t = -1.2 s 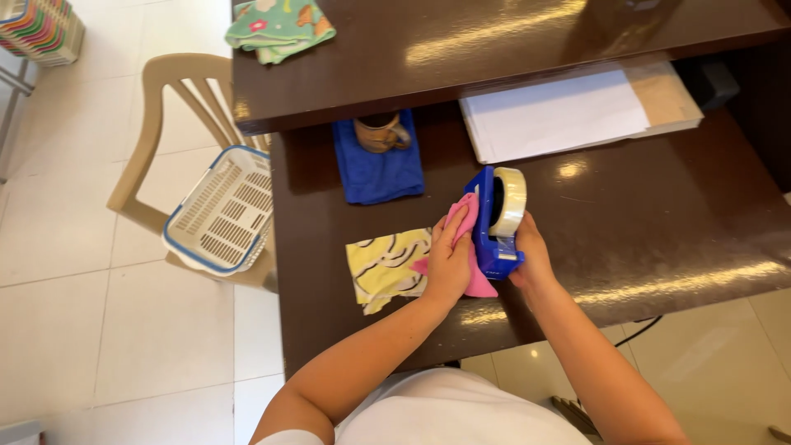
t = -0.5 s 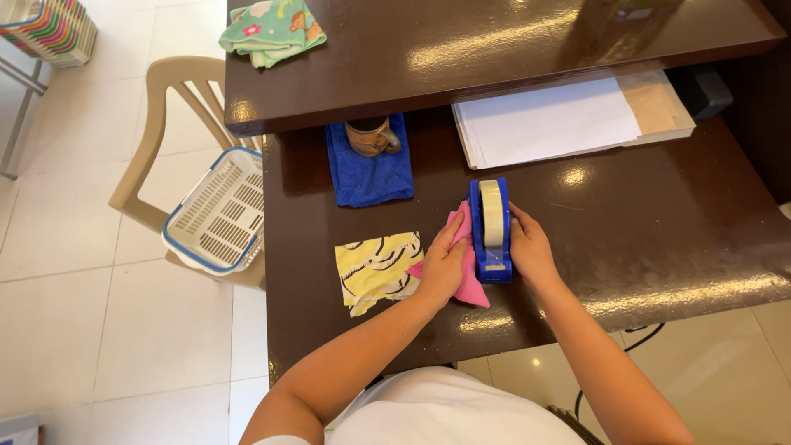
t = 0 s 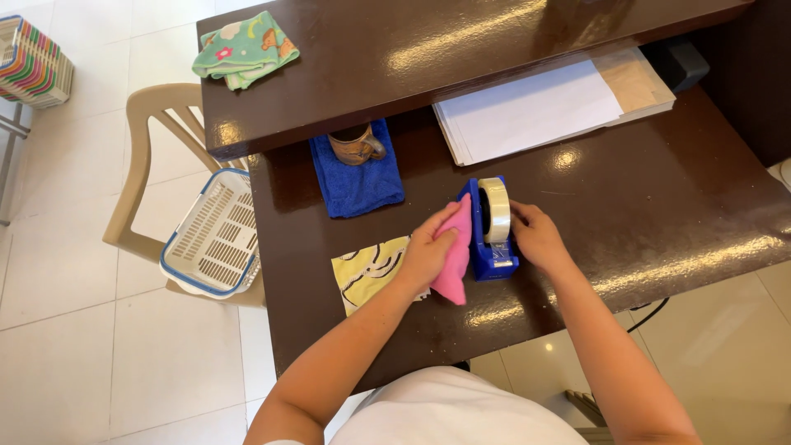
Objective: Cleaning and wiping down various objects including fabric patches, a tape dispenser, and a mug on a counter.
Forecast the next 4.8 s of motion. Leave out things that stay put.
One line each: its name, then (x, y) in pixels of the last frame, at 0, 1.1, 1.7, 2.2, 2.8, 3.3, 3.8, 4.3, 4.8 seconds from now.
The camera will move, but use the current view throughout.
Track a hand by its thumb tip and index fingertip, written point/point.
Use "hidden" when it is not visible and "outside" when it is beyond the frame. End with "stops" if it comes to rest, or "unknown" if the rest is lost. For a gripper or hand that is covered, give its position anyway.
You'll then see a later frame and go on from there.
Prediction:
pink cloth: (452, 251) (500, 231) (466, 245) (487, 181) (446, 202) (375, 256) (423, 303) (427, 309) (416, 310)
left hand: (457, 233)/(460, 201) (500, 249)/(523, 233) (480, 237)/(510, 213) (474, 182)/(505, 180) (461, 172)/(483, 173) (363, 225)/(356, 202) (401, 331)/(397, 285) (418, 339)/(419, 301) (350, 201)/(358, 195)
right hand: (510, 216)/(505, 204) (535, 197)/(500, 184) (539, 201)/(503, 182) (549, 212)/(510, 197) (547, 215)/(508, 197) (389, 230)/(393, 196) (413, 296)/(422, 275) (419, 273)/(408, 266) (384, 209)/(379, 202)

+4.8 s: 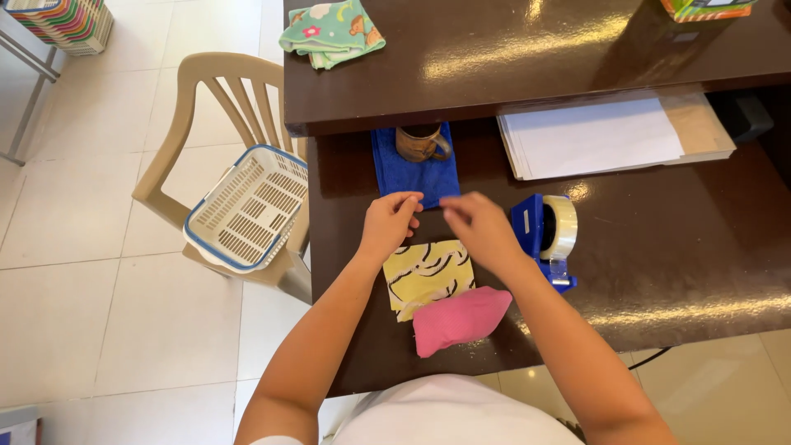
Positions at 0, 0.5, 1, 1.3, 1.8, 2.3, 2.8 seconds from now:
brown ceramic mug: (419, 142) (418, 139) (422, 143) (439, 152) (467, 167) (466, 161) (466, 161)
folded blue towel: (415, 168) (418, 170) (417, 174) (427, 182) (452, 192) (451, 183) (451, 183)
left hand: (413, 200)/(421, 196) (392, 151)/(391, 132) (401, 165)/(394, 136) (413, 180)/(411, 145) (439, 200)/(439, 163) (413, 160)/(418, 154) (350, 57)/(354, 53)
right hand: (450, 215)/(443, 206) (438, 152)/(451, 140) (439, 165)/(452, 156) (450, 180)/(466, 165) (474, 205)/(500, 178) (453, 211)/(457, 179) (383, 129)/(381, 127)

